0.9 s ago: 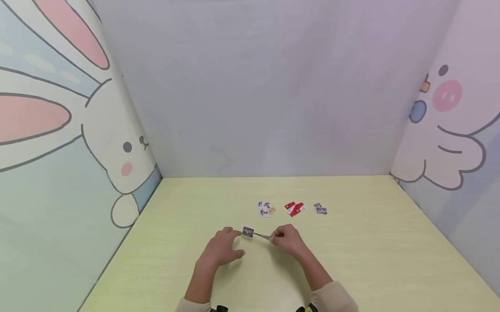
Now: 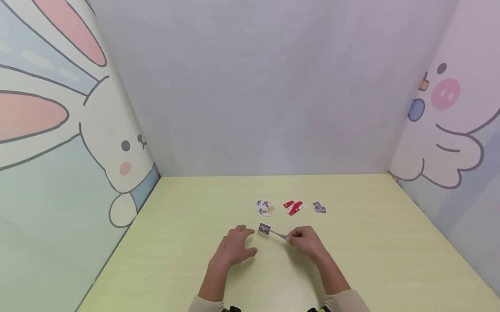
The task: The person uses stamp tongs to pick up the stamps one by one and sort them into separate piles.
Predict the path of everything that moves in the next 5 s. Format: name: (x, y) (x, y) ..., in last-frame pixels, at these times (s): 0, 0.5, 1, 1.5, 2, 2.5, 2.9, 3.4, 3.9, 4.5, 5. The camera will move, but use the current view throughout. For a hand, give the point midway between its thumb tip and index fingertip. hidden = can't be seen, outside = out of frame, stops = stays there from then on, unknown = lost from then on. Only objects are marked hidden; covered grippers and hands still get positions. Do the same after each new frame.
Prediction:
dark purple postage stamp: (264, 229) (277, 226) (290, 224) (303, 223) (310, 221) (316, 217) (318, 214) (325, 210) stops
metal stamp tongs: (280, 235) (292, 234) (306, 232) (318, 231) (325, 230) (330, 227) (331, 224) (338, 221) (343, 221) (348, 225) (350, 233)
left hand: (255, 245) (264, 246) (274, 247) (280, 244) (284, 244) (289, 242) (291, 241) (295, 241) (298, 242) (292, 243) (279, 244)
right hand: (289, 242) (302, 243) (316, 242) (329, 242) (337, 241) (343, 238) (344, 234) (351, 231) (356, 233) (359, 238) (361, 246)

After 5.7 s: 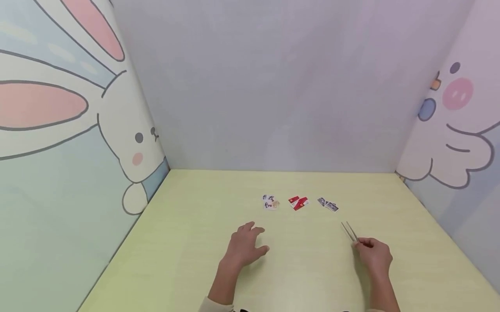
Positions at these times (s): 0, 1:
left hand: (265, 243) (250, 241)

